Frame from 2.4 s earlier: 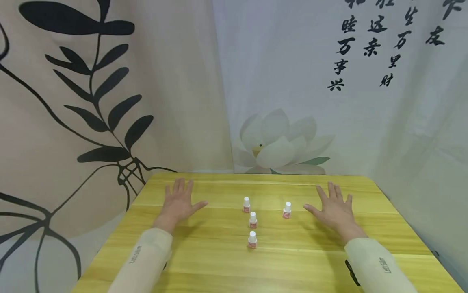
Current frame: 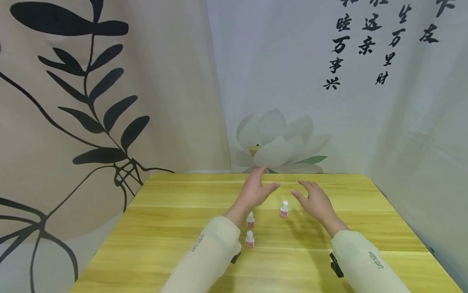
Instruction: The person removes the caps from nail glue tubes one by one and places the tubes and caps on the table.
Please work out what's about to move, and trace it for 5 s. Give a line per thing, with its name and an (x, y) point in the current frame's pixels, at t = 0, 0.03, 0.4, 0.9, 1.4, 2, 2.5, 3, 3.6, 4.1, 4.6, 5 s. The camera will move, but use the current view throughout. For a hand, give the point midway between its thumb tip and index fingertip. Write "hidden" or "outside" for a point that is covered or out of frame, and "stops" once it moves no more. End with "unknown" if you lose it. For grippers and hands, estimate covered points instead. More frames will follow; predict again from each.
left hand: (268, 174) (268, 174) (272, 177) (276, 183) (275, 198) (278, 205) (278, 207) (277, 208) (280, 211) (281, 211) stops
right hand: (291, 186) (291, 186) (293, 188) (290, 197) (288, 200) (288, 199) (286, 199) (282, 200) (282, 200) (281, 202) stops

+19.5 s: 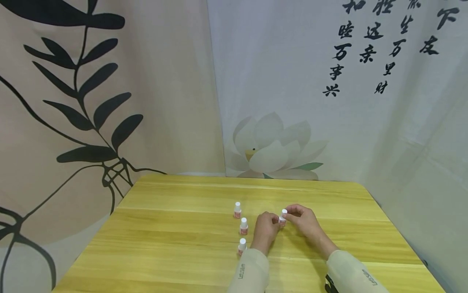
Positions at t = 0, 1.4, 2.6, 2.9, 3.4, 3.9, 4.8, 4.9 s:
white nail glue cap with brush: (284, 212) (285, 212) (284, 212) (285, 210) (288, 207) (291, 205) (295, 205) (295, 205)
right hand: (279, 212) (279, 212) (279, 212) (280, 209) (282, 206) (285, 204) (289, 202) (290, 202)

